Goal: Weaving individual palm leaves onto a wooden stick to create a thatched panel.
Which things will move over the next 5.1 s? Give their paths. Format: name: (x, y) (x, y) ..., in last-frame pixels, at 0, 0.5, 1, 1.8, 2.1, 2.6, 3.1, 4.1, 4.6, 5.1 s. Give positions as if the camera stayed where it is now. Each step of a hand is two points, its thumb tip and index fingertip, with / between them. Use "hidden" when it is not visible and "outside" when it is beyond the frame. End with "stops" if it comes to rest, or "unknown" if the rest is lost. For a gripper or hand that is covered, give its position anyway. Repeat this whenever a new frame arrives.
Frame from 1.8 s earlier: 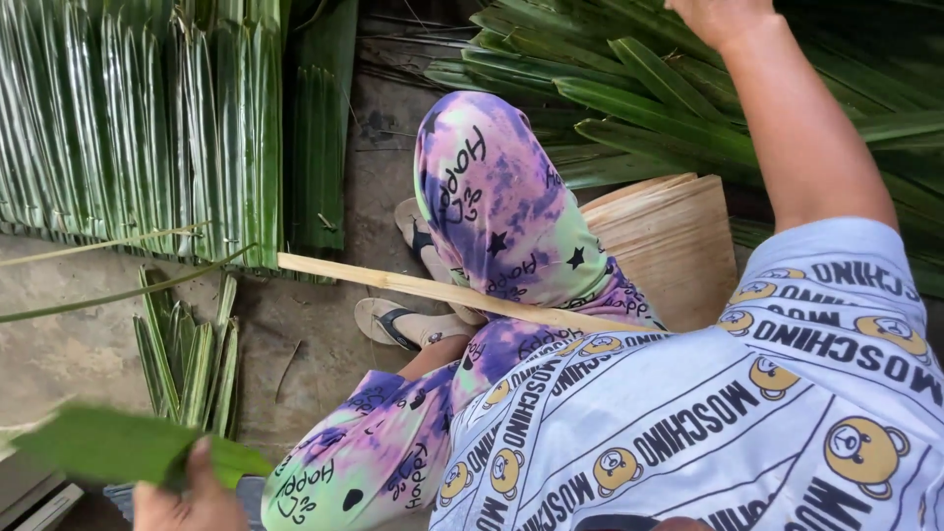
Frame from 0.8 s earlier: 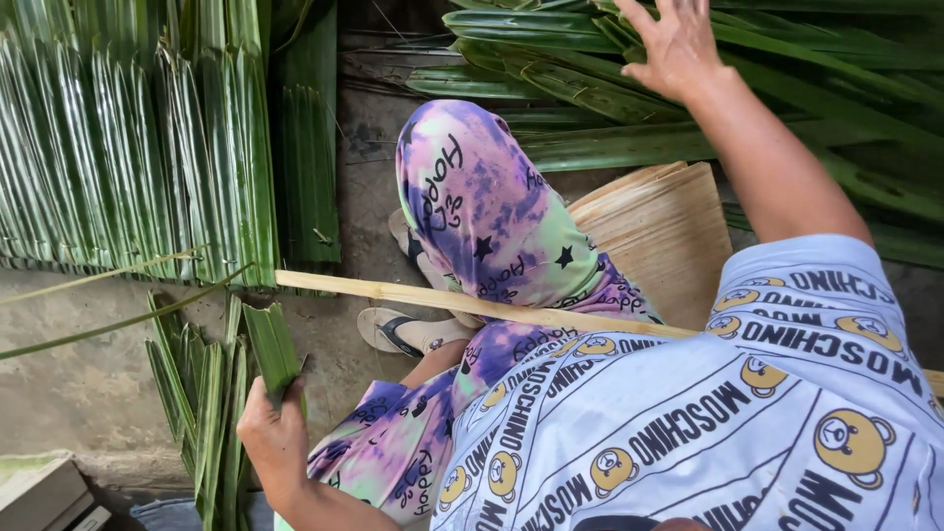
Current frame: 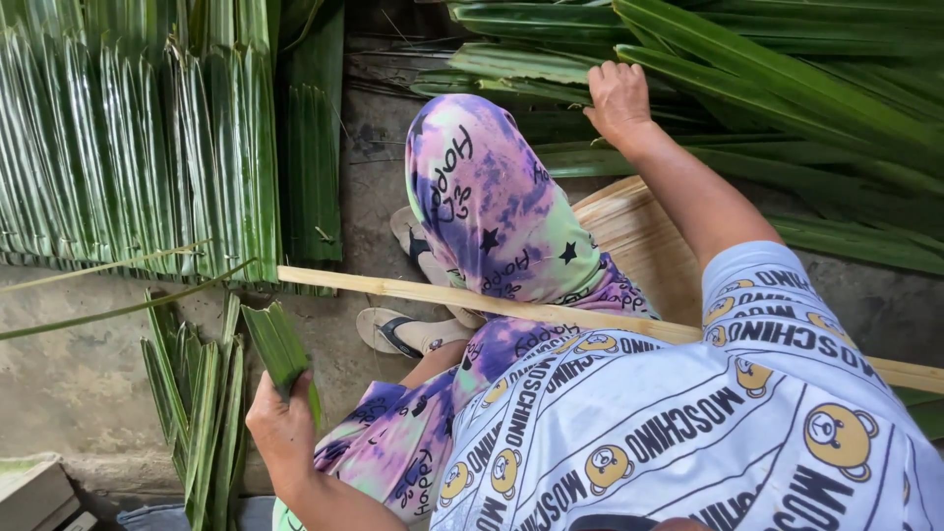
long green palm leaf: (280, 351) (272, 357) (276, 362) (275, 362) (273, 360) (283, 354) (297, 351) (286, 349) (246, 350) (294, 316)
left hand: (306, 376)/(292, 362) (301, 379)/(285, 366) (305, 379)/(289, 368) (306, 379)/(292, 371) (303, 378)/(288, 368) (309, 382)/(297, 374) (318, 383)/(309, 376) (303, 386)/(292, 380) (292, 375)/(267, 382) (305, 391)/(289, 380)
right hand: (591, 106)/(597, 81) (605, 57)/(595, 37) (565, 75)/(552, 12) (623, 127)/(620, 102) (624, 109)/(604, 81) (615, 52)/(609, 11) (519, 98)/(515, 76) unknown

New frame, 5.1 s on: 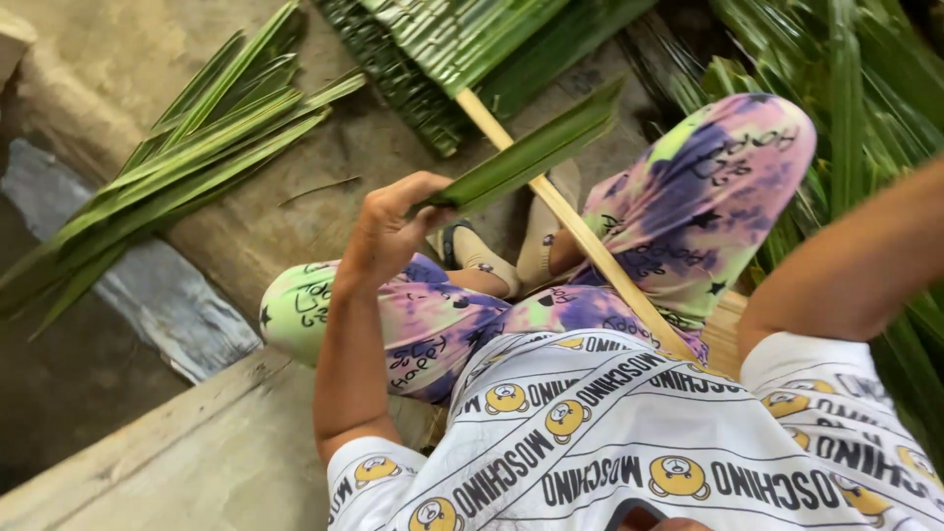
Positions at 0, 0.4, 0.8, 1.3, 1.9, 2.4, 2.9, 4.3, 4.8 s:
long green palm leaf: (524, 155) (489, 113) (432, 100) (506, 126) (498, 136) (485, 119) (501, 111) (506, 100) (525, 80)
long green palm leaf: hidden (498, 79) (521, 100) (519, 95) hidden hidden hidden hidden hidden
left hand: (455, 213)/(461, 193) (467, 144)/(458, 120) (432, 131)/(417, 91) (470, 148)/(467, 115) (458, 156)/(454, 138) (451, 135)/(442, 123) (460, 134)/(446, 127) (466, 128)/(446, 146) (465, 113)/(469, 122)
right hand: outside (537, 113)/(494, 103) (520, 108)/(522, 103) (538, 110)/(534, 110) (548, 89)/(550, 95) (540, 56)/(546, 59) (497, 107)/(506, 113) (500, 99)/(507, 105) (500, 95)/(510, 107)

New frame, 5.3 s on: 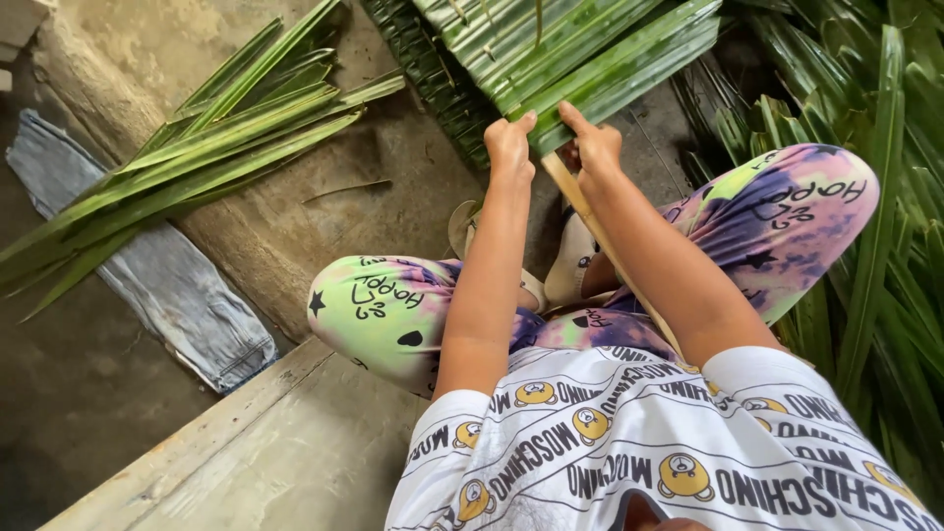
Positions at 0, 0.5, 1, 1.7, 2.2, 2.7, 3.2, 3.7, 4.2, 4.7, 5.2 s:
long green palm leaf: (619, 77) (631, 75) (619, 95) (617, 109) (625, 105) (617, 111) (612, 108) (616, 101) (607, 103) (622, 87) (617, 81)
thatched palm panel on wooden stick: (546, 41) (559, 35) (543, 42) (543, 42) (545, 51) (546, 52) (546, 63) (553, 61) (542, 58) (567, 64) (556, 68)
left hand: (536, 110)/(518, 116) (529, 129)/(513, 144) (516, 127)/(527, 129) (515, 129)/(520, 129) (529, 105)/(505, 88) (509, 127)/(500, 128) (506, 144)/(520, 147) (520, 138)/(512, 133) (510, 146)/(525, 157) (510, 116)/(500, 129) (527, 114)/(515, 107)
right hand: (567, 105)/(581, 127) (610, 66)/(615, 74) (631, 70)/(626, 81) (634, 87)/(627, 94) (630, 89)/(621, 95) (631, 87)/(618, 100) (629, 85)/(618, 97) (631, 75)/(617, 87) (624, 80)/(612, 88) (621, 64)/(610, 84) (607, 51)/(610, 79)

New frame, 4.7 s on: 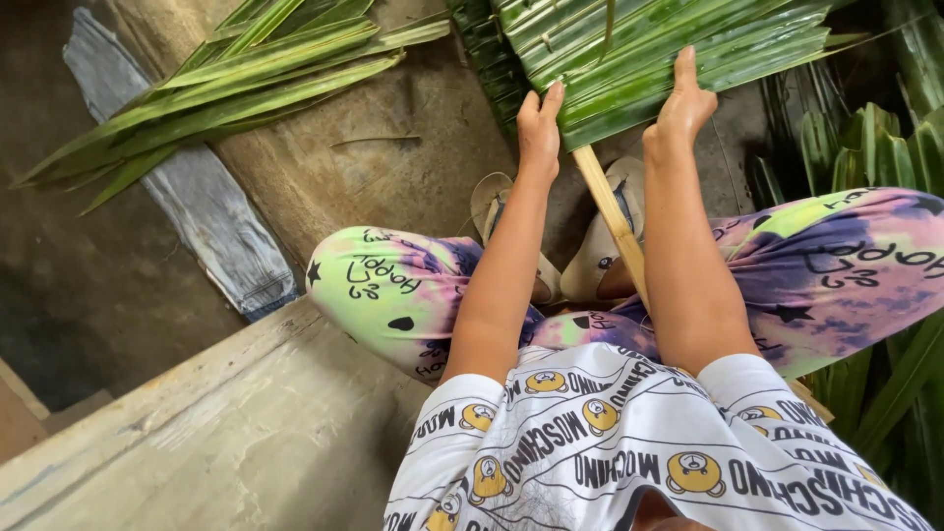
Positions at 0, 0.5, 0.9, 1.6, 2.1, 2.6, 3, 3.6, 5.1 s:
long green palm leaf: (681, 77) (677, 69) (684, 59) (672, 66) (676, 67) (662, 77) (665, 76) (677, 66) (671, 85)
thin pale stitching strip: outside outside outside outside outside (533, 57) (534, 58) (536, 40) (554, 57)
left hand: (554, 90)/(541, 103) (572, 91)/(561, 81) (575, 92)/(561, 82) (518, 72)/(489, 59) outside (549, 107)/(553, 103) (558, 104)/(554, 104) (559, 102)/(554, 95) (552, 167)/(558, 143)
right hand: (685, 51)/(668, 71) (674, 34)/(670, 66) (674, 36)/(683, 70) (594, 87)/(592, 98) (591, 89)/(590, 100) (588, 95)/(587, 103) (589, 94)/(586, 100) (590, 90)/(589, 97) (597, 99)/(597, 99)

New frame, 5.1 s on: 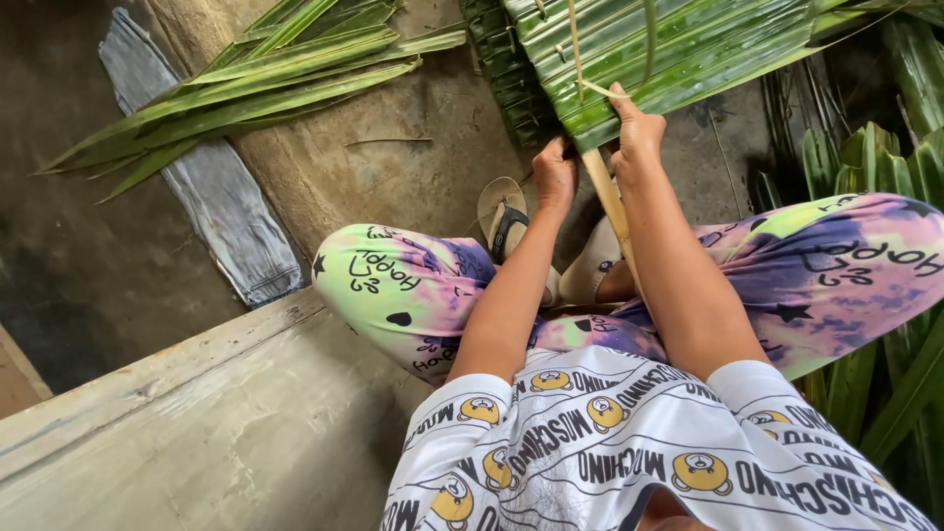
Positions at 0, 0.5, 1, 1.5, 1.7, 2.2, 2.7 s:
long green palm leaf: (690, 80) (687, 81) (691, 84) (694, 73) (695, 68) (691, 66) (704, 65)
thatched palm panel on wooden stick: (649, 47) (646, 50) (648, 54) (650, 42) (650, 38) (648, 27) (667, 16)
thin pale stitching strip: (575, 47) (570, 50) (568, 54) (565, 44) (561, 43) (572, 20) outside
left hand: (567, 159)/(574, 135) (573, 157)/(578, 151) (570, 156)/(578, 150) (594, 124)/(587, 108) (599, 111)/(598, 102) unknown

